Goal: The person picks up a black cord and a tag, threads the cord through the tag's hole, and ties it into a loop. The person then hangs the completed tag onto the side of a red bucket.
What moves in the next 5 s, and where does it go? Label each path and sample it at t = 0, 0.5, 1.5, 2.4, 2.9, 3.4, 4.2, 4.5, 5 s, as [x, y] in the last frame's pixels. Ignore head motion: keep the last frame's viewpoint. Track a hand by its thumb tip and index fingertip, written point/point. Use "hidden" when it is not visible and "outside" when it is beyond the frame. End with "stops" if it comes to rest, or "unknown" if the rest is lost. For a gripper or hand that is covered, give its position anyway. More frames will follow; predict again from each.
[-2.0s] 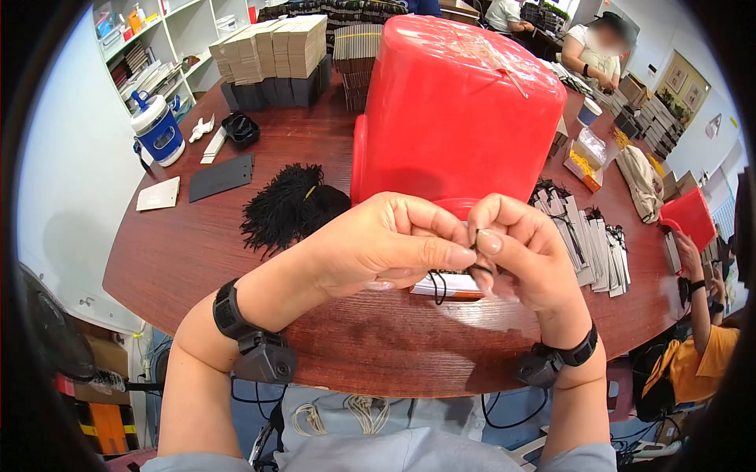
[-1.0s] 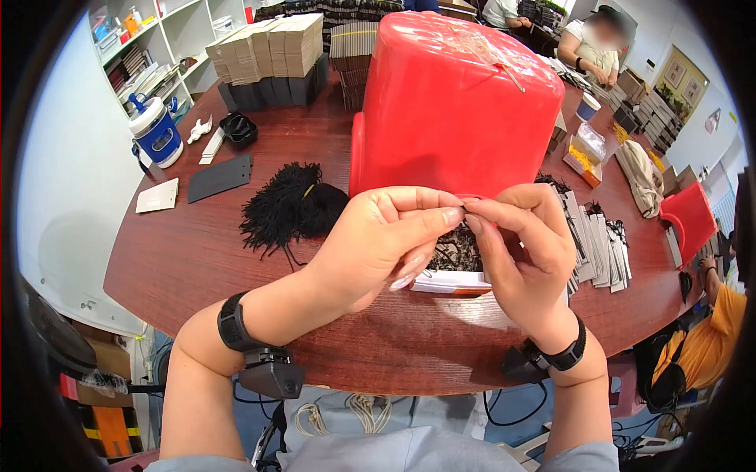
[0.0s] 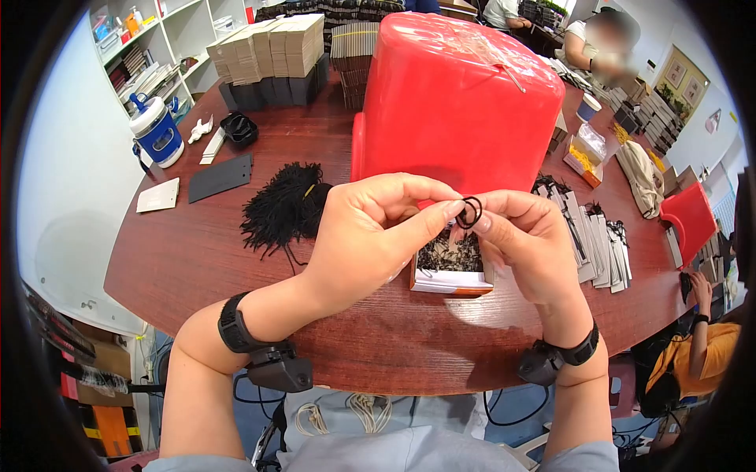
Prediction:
black cord: [468, 214] [460, 207] [397, 241] [433, 229] [478, 213] [526, 217] [636, 174] [621, 162] [585, 150]
light grey paper tag: [157, 196] [157, 196] [157, 196] [217, 181] [228, 189] [395, 251] [553, 132] [551, 105] [529, 97]
black paper tag: [220, 178] [220, 178] [220, 178] [220, 178] [234, 191] [393, 246] hidden hidden hidden
left hand: [450, 209]/[460, 198] [433, 192]/[438, 191] [308, 219]/[309, 212] [213, 188]/[210, 174] [230, 192]/[238, 169] [388, 263]/[406, 218] [512, 163]/[489, 106] [509, 143]/[496, 81] [500, 141]/[471, 104]
right hand: [477, 213]/[458, 207] [484, 231]/[493, 237] [420, 239]/[428, 254] [466, 228]/[469, 241] [514, 214]/[513, 230] [561, 225]/[554, 237] [666, 186]/[650, 194] [654, 178]/[637, 184] [616, 165]/[603, 170]

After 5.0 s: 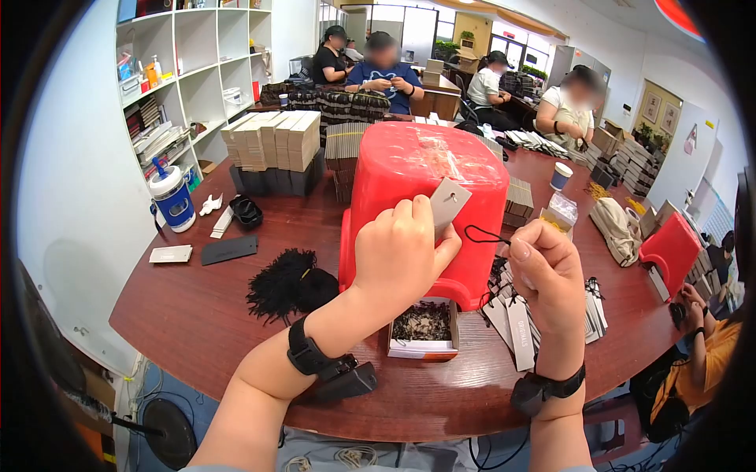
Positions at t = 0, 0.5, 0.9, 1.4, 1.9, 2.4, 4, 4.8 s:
black cord: [494, 238] [467, 211] [462, 222] [485, 221] [489, 244] [490, 280] [509, 297] hidden
light grey paper tag: [442, 214] [423, 233] [433, 248] [406, 260] [426, 293] [421, 317] [503, 330] [508, 341]
black paper tag: hidden [419, 257] [402, 268] [375, 284] [414, 321] [414, 351] hidden hidden
left hand: [444, 236]/[420, 211] [441, 224]/[446, 214] [421, 245]/[442, 227] [403, 258]/[425, 243] [437, 295]/[451, 274] [438, 312]/[452, 295] [426, 235]/[429, 212] [174, 260]/[175, 255]
right hand: [518, 245]/[512, 250] [476, 220]/[470, 232] [494, 207]/[466, 211] [527, 189]/[522, 200] [496, 236]/[492, 216] [622, 210]/[617, 198] [509, 341]/[522, 319] unknown

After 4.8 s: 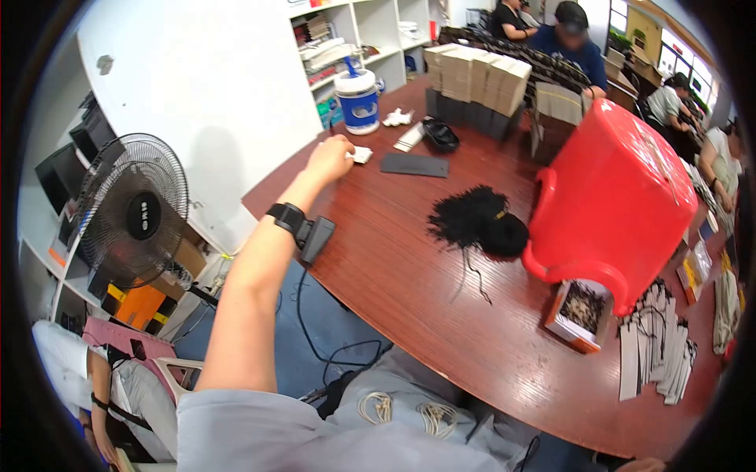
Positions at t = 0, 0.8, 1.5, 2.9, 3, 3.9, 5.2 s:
black cord: hidden hidden [471, 231] [656, 307] [630, 318] [656, 259] [649, 271]
left hand: [348, 158]/[351, 154] [417, 186]/[436, 173] [479, 220]/[478, 206] [643, 311]/[650, 298] [646, 302]/[650, 295] [652, 265]/[655, 268] [650, 271]/[652, 276]

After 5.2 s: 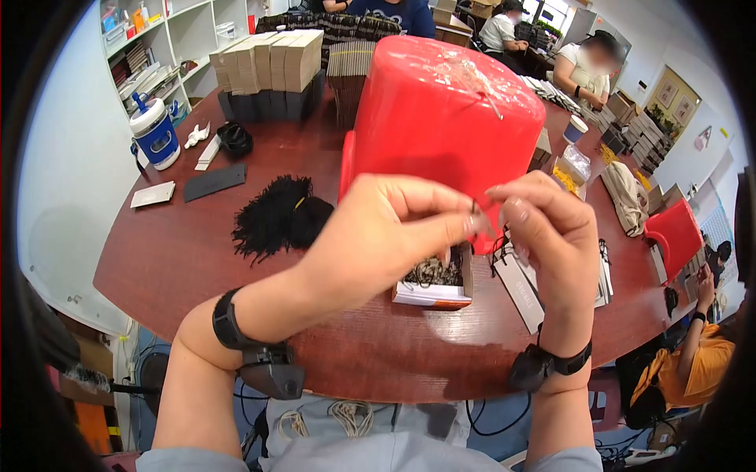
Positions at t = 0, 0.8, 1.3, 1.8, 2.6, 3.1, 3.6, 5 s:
black cord: [475, 218] [443, 208] [463, 248] [467, 239] [474, 268] [475, 278] [471, 272] [483, 221]
small black safety pin: hidden hidden [504, 194] [497, 200] [498, 224] [498, 242] hidden hidden
left hand: [473, 219]/[483, 221] [449, 197]/[454, 202] [472, 227]/[475, 233] [474, 219]/[479, 224] [482, 242]/[491, 242] [479, 269]/[486, 267] [472, 262]/[476, 260] [468, 232]/[476, 227]
right hand: [503, 211]/[495, 203] [449, 260]/[441, 255] [522, 195]/[518, 181] [498, 214]/[501, 188] [506, 228]/[500, 209] [516, 244]/[504, 233] [498, 245]/[491, 232] [501, 213]/[493, 189]

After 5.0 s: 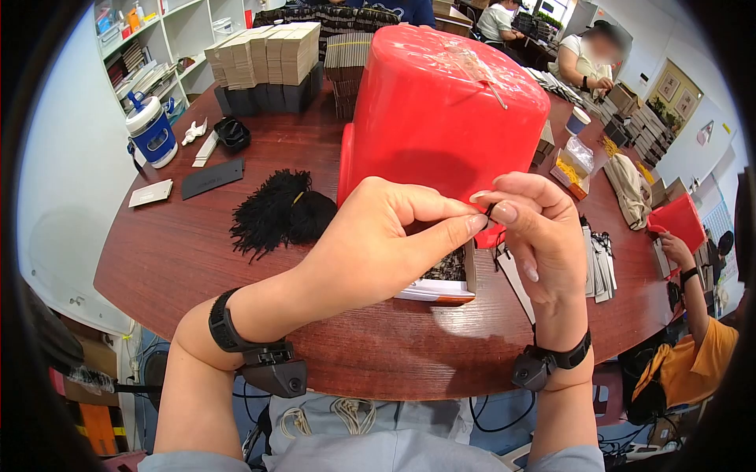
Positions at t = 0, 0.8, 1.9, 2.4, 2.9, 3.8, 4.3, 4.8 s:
black cord: [488, 216] [473, 218] [490, 243] [492, 243] [506, 268] [474, 225] [491, 221] [482, 211]
left hand: [472, 227]/[480, 222] [456, 231]/[472, 204] [478, 250]/[482, 234] [480, 242]/[488, 227] [491, 253]/[504, 250] [467, 216]/[471, 205] [469, 206]/[485, 207] [464, 201]/[471, 190]
right hand: [506, 207]/[498, 182] [528, 205]/[567, 204] [512, 210]/[550, 202] [502, 211]/[545, 201] [518, 232]/[539, 205] [480, 219]/[488, 205] [498, 218]/[504, 181] [497, 215]/[481, 206]

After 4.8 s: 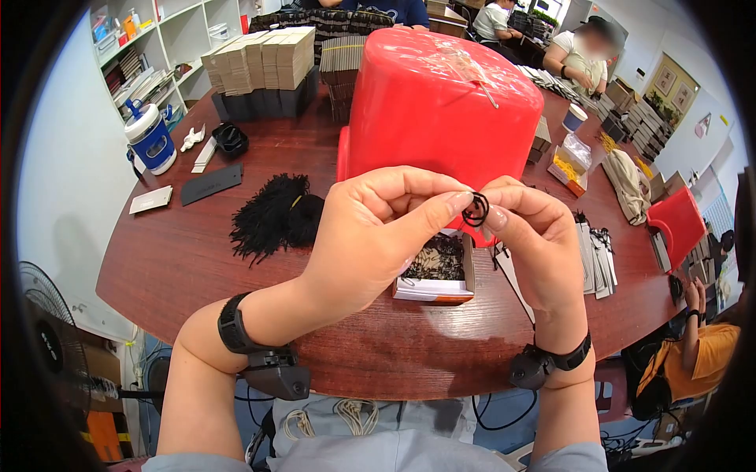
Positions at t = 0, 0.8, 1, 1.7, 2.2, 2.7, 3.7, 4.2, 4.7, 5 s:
black cord: [475, 210] [474, 224] [475, 223] [481, 205] [484, 177] [413, 245] [421, 253] [431, 256] stops
light grey paper tag: [150, 199] [150, 199] [150, 199] [150, 199] [150, 199] [150, 199] [207, 181] [214, 182] [215, 183] [205, 177]
black paper tag: [211, 184] [211, 184] [211, 184] [211, 184] [211, 184] [211, 184] [211, 184] [211, 184] [211, 184] [166, 207]
left hand: [457, 201]/[464, 190] [452, 223]/[460, 209] [452, 221]/[461, 206] [444, 212]/[452, 190] [425, 182]/[427, 183] [394, 247]/[397, 234] [211, 194]/[214, 168] [211, 192]/[209, 177] [211, 193]/[214, 176] [202, 189]/[207, 167]
right hand: [489, 213]/[474, 205] [482, 227]/[474, 217] [482, 225]/[472, 216] [503, 208]/[499, 209] [541, 183]/[543, 184] [436, 222]/[431, 244] [450, 239]/[456, 256] [457, 242]/[458, 260] [452, 248]/[454, 264] [453, 245]/[452, 260]

